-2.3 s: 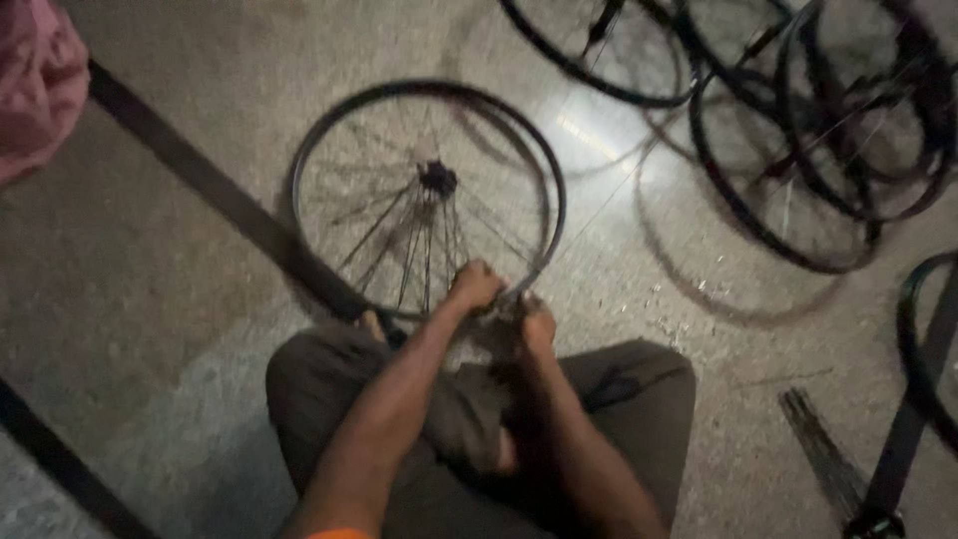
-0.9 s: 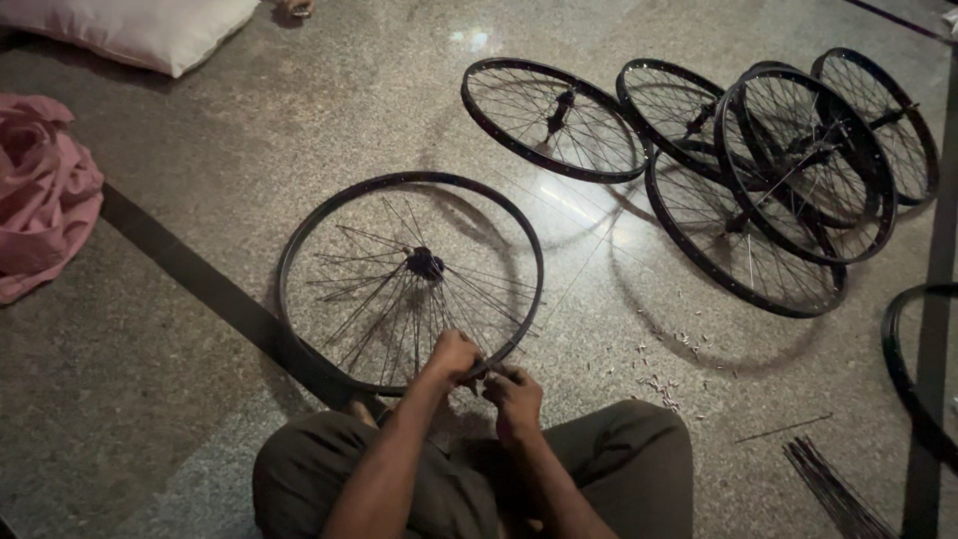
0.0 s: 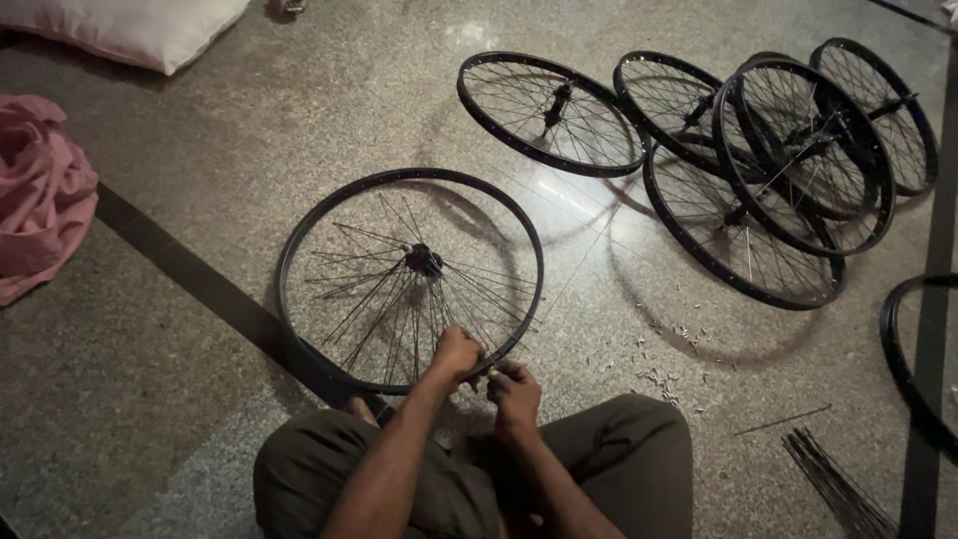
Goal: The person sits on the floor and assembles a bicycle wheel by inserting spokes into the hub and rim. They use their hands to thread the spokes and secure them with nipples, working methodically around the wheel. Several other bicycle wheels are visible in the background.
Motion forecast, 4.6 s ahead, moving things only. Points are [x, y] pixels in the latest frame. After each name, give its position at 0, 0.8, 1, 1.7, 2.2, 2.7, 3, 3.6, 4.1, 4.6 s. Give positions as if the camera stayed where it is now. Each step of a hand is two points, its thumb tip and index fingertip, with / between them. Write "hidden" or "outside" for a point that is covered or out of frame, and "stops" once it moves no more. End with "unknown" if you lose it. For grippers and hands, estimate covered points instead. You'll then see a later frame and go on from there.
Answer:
partly laced black bicycle wheel: [412, 279] [414, 278] [412, 279] [418, 276] [427, 286] [424, 284] [419, 286] [426, 283] [428, 288] [434, 299]
left hand: [480, 351]/[482, 356] [482, 348]/[478, 347] [481, 347]/[478, 350] [484, 354]/[474, 346] [457, 369]/[438, 352] [453, 321]/[447, 324] [454, 311]/[464, 317] [469, 316]/[466, 310] [466, 316]/[472, 315] [472, 318]/[482, 330]
right hand: [493, 371]/[495, 365] [498, 368]/[500, 360] [503, 362]/[491, 368] [512, 360]/[495, 369] [540, 360]/[536, 363] [462, 319]/[468, 319] [458, 309]/[460, 316] [464, 295]/[472, 288] [473, 295]/[482, 295] [498, 363]/[500, 367]

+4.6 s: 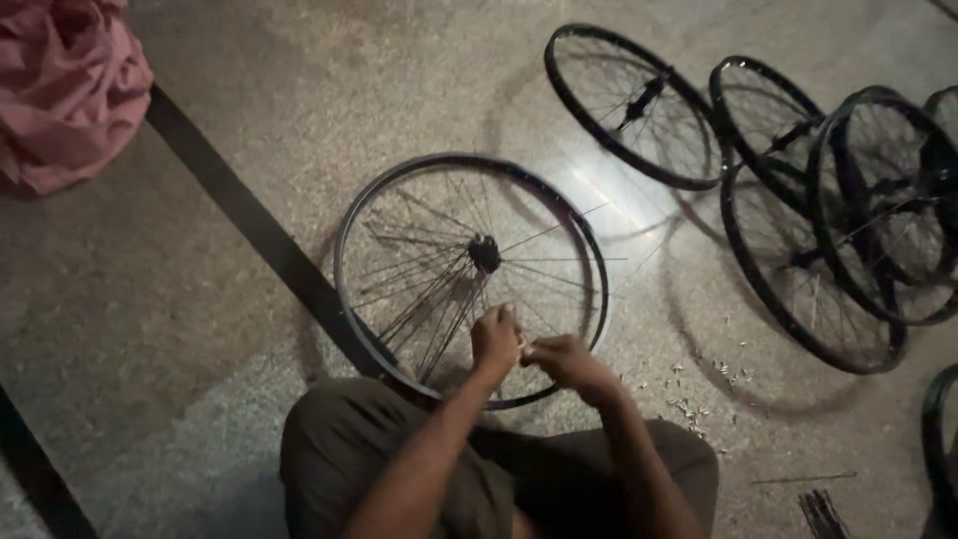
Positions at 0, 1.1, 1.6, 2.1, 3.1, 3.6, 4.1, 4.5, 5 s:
left hand: [505, 305]/[512, 319] [536, 356]/[529, 357] [535, 348]/[529, 348] stops
right hand: [527, 359]/[526, 363] [609, 338]/[604, 337] [574, 370]/[571, 376] [559, 367]/[558, 361] [539, 372]/[540, 368] [552, 364]/[540, 369] [540, 371]/[537, 367] [556, 370]/[548, 375] [542, 373]/[545, 368]

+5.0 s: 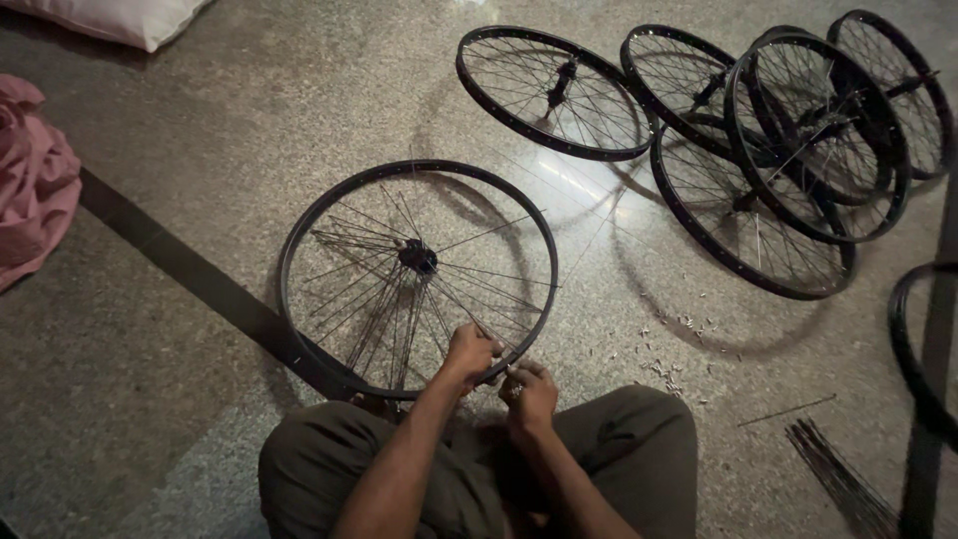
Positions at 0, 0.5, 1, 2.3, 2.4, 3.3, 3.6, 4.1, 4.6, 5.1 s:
left hand: [503, 343]/[498, 345] [504, 346]/[501, 345] [484, 341]/[478, 338] [491, 358]/[490, 363] [492, 361]/[494, 369] [504, 352]/[496, 349] [504, 353]/[496, 349] [504, 354]/[501, 358] [496, 351]/[481, 344] [507, 352]/[495, 365]
right hand: [516, 367]/[518, 361] [516, 363]/[512, 360] [530, 359]/[531, 352] [539, 360]/[536, 363] [533, 371]/[530, 366] [524, 374]/[527, 367] [515, 377]/[516, 372] stops

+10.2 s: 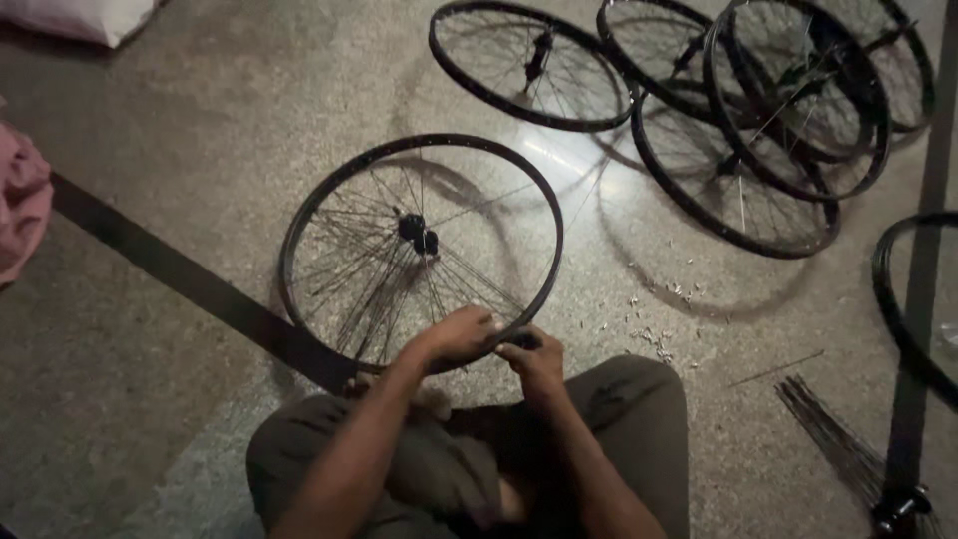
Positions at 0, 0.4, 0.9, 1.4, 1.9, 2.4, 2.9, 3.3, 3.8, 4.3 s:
partly laced black bicycle wheel: [422, 252] [423, 252] [410, 267] [420, 254] [422, 255] [425, 255] [413, 256] [419, 268] [422, 256] [428, 255]
left hand: [498, 326]/[491, 333] [502, 335]/[493, 343] [460, 357]/[451, 359] [442, 354]/[441, 351] [468, 293]/[446, 280] [471, 294]/[456, 283] [469, 274]/[470, 275] [492, 344]/[483, 350] [493, 329]/[487, 327] [498, 325]/[491, 325]
right hand: [500, 349]/[504, 343] [502, 346]/[507, 341] [520, 332]/[520, 333] [504, 337]/[513, 336] [467, 248]/[461, 250] [451, 225]/[450, 231] [504, 319]/[500, 318] [545, 330]/[535, 323] [553, 293]/[549, 294] [572, 294]/[568, 289]

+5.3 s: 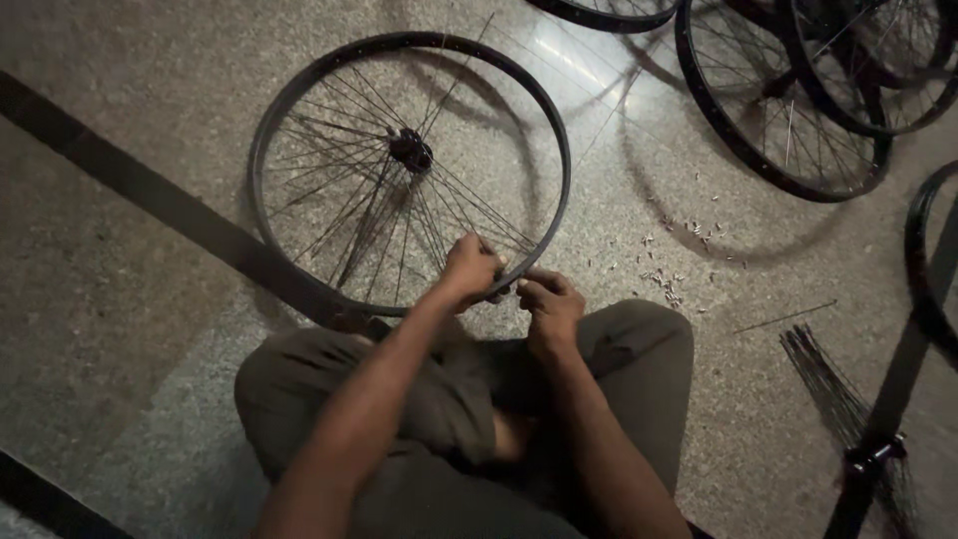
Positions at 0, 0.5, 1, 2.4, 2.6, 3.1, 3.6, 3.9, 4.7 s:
partly laced black bicycle wheel: [410, 174] [417, 166] [420, 171] [424, 176] [422, 178] [424, 166] [419, 158] [423, 158] [426, 165]
left hand: [505, 256]/[493, 255] [508, 254]/[498, 247] [515, 251]/[503, 248] [520, 251]/[507, 246] [520, 254]/[508, 247] [519, 250]/[508, 247] [517, 241]/[503, 238] [521, 243]/[508, 239] [522, 245]/[510, 247]

